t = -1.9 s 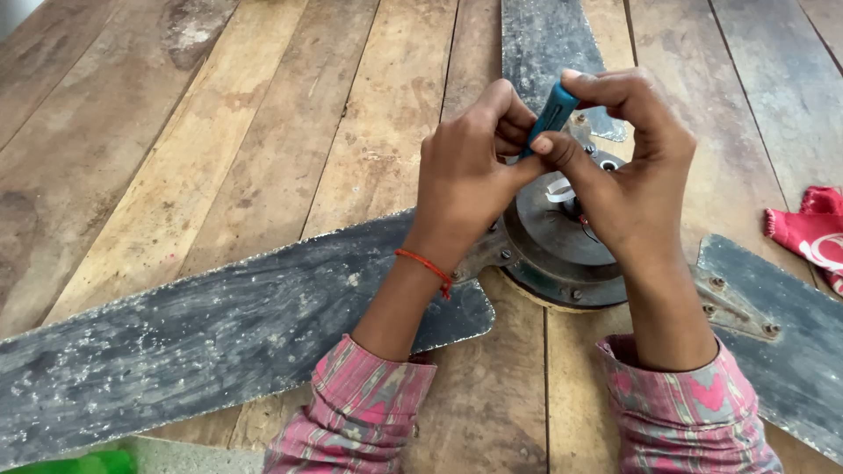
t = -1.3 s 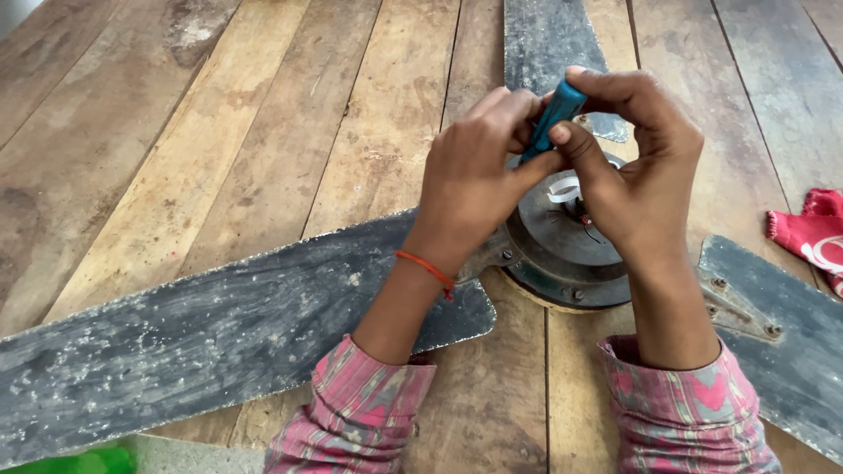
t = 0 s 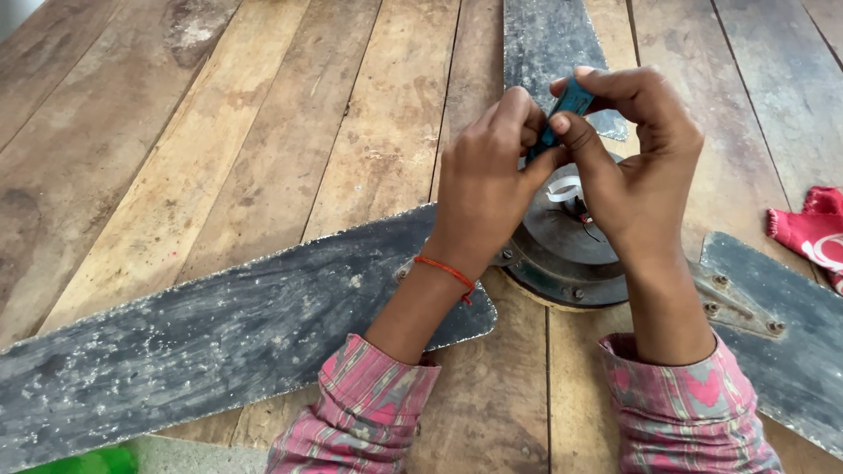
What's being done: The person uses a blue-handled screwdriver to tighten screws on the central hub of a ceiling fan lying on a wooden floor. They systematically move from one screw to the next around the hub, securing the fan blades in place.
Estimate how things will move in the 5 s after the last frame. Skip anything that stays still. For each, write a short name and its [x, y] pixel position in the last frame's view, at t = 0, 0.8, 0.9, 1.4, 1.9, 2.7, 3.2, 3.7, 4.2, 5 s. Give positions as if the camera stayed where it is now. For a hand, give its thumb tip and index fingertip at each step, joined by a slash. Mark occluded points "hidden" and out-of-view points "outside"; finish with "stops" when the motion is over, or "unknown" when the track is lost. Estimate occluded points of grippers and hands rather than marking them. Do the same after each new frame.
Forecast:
left hand: [570, 146]/[531, 130] [554, 153]/[540, 133] [555, 156]/[534, 137] [565, 149]/[547, 131] [559, 146]/[555, 116] [561, 150]/[539, 138] [570, 146]/[545, 138] [562, 150]/[562, 120] [558, 154]/[559, 136] [559, 157]/[553, 137]
right hand: [554, 113]/[578, 86] [563, 111]/[582, 85] [563, 109]/[581, 82] [546, 107]/[592, 83] [557, 110]/[597, 84] [545, 121]/[595, 73] [556, 112]/[610, 80] [560, 119]/[595, 90] [564, 112]/[589, 79] [559, 115]/[584, 77]

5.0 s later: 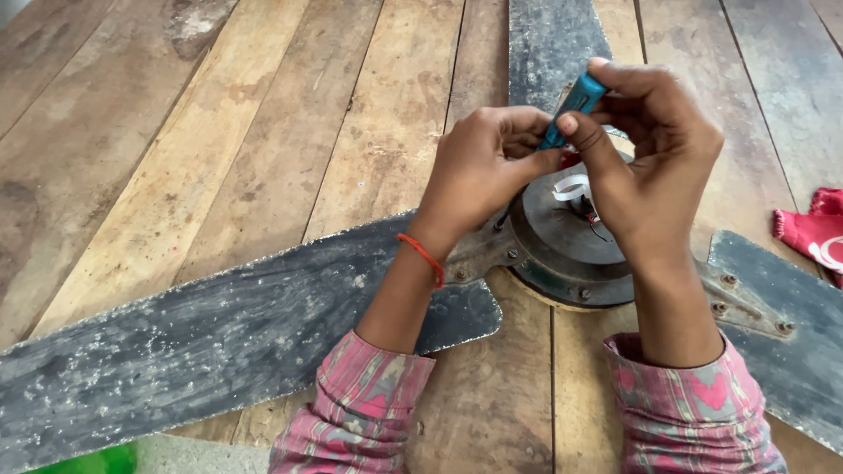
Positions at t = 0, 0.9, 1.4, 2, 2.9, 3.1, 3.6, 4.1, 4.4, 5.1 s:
blue-handled screwdriver: [555, 134] [545, 138] [545, 136] [545, 134] [548, 133] [545, 133] [547, 139] [546, 140] [543, 122] [546, 133]
left hand: [566, 157]/[560, 136] [558, 146]/[557, 153] [555, 150]/[563, 136] [562, 150]/[561, 152] [557, 149]/[565, 129] [557, 146]/[561, 142] [561, 154]/[565, 133] [563, 158]/[562, 162] [541, 157]/[552, 142] [559, 149]/[556, 147]
right hand: [569, 114]/[595, 76] [551, 114]/[585, 62] [550, 116]/[572, 74] [559, 114]/[561, 81] [555, 114]/[571, 73] [561, 115]/[566, 70] [551, 110]/[572, 84] [560, 110]/[570, 83] [529, 133]/[562, 80] [567, 99]/[580, 74]

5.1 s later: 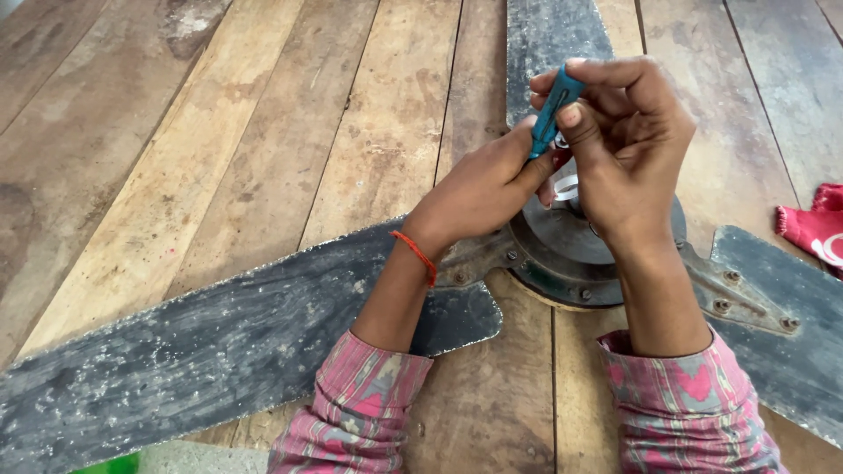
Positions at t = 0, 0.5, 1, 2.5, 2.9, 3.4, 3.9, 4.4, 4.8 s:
blue-handled screwdriver: [544, 134] [538, 136] [538, 138] [728, 121] [740, 89] [669, 66] [650, 63] [650, 60] [637, 63]
left hand: [556, 150]/[554, 148] [544, 154]/[539, 128] [549, 162]/[540, 155] [629, 214]/[607, 139] [633, 226]/[612, 159] [613, 247]/[616, 197] [609, 244]/[607, 196] stops
right hand: [564, 101]/[577, 76] [541, 108]/[574, 85] [545, 117]/[575, 84] [724, 106]/[825, 52] [762, 65]/outside [673, 47]/outside [646, 44]/outside [642, 45]/outside [637, 52]/[660, 1]

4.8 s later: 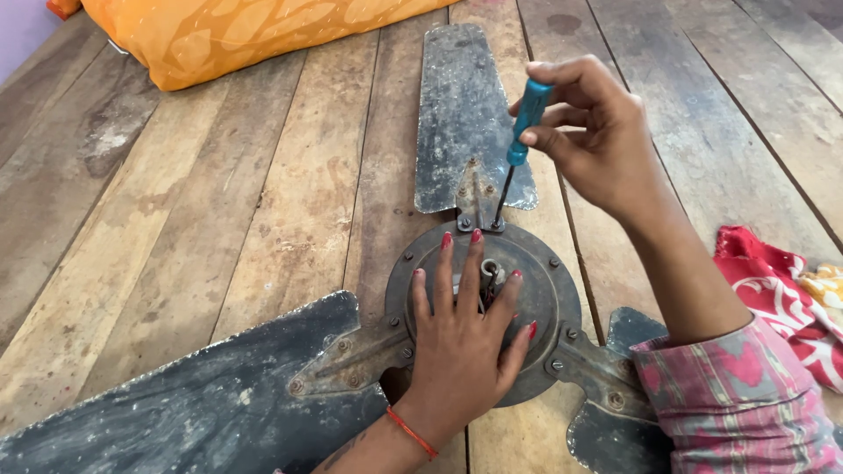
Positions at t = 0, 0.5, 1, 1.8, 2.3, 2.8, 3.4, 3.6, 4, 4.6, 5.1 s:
blue-handled screwdriver: [522, 140] [516, 147] [518, 144] [507, 149] [512, 146] [502, 150] [493, 154] [492, 155] [484, 155] [482, 160] [489, 156]
left hand: [525, 331]/[514, 280] [525, 331]/[511, 279] [524, 331]/[513, 278] [523, 333]/[508, 283] [521, 335]/[495, 293] stops
right hand: [520, 128]/[531, 78] [507, 129]/[534, 91] [510, 125]/[537, 80] [513, 138]/[522, 89] [518, 134]/[528, 86] [504, 140]/[512, 92] [482, 142]/[514, 93] [477, 141]/[519, 106] [485, 143]/[499, 105] [478, 146]/[505, 113] [477, 141]/[494, 94]

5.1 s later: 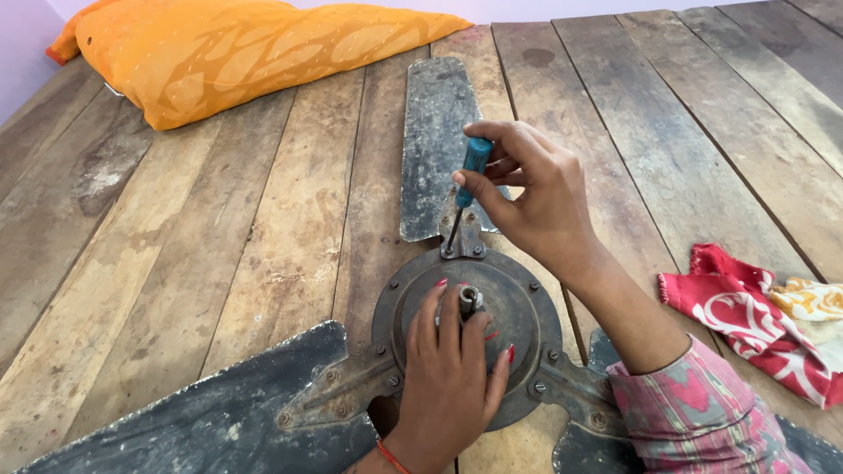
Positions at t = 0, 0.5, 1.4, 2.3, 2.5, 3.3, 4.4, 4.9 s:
blue-handled screwdriver: [468, 188] [472, 192] [454, 200] [459, 192] [445, 223] [497, 178] [487, 181] [471, 188]
right hand: [455, 175]/[468, 132] [457, 171]/[495, 154] [472, 192]/[436, 161] [454, 208]/[475, 167] [442, 234]/[448, 210] [498, 163]/[500, 148] [485, 170]/[491, 151] [465, 187]/[459, 133]

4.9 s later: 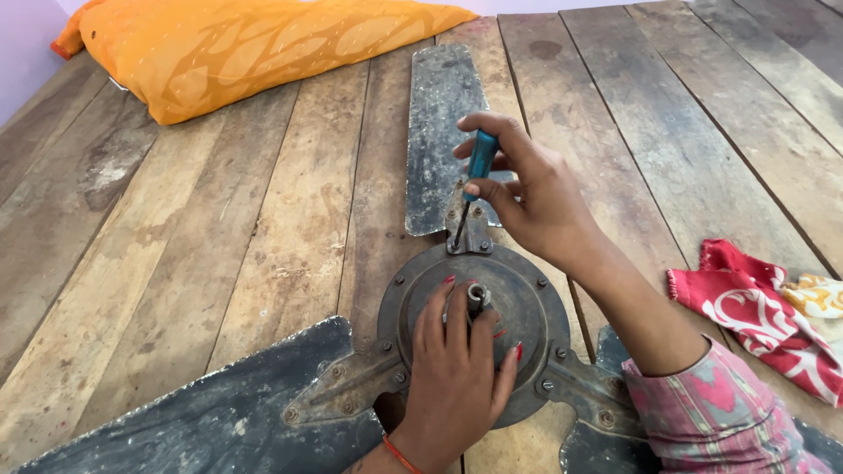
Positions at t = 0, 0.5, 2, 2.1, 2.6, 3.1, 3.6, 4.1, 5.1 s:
blue-handled screwdriver: [473, 184] [465, 187] [544, 218] [550, 223] [537, 227] [565, 238] [566, 238] [529, 207] [508, 190]
left hand: [511, 355]/[487, 316] [513, 354]/[488, 313] [508, 364]/[486, 328] stops
right hand: [466, 183]/[461, 128] [458, 188]/[460, 131] [541, 215]/[578, 160] [546, 219]/[586, 166] [531, 222]/[572, 176] [568, 230]/[635, 194] [571, 228]/[638, 192] [526, 203]/[556, 140] [487, 189]/[545, 118]

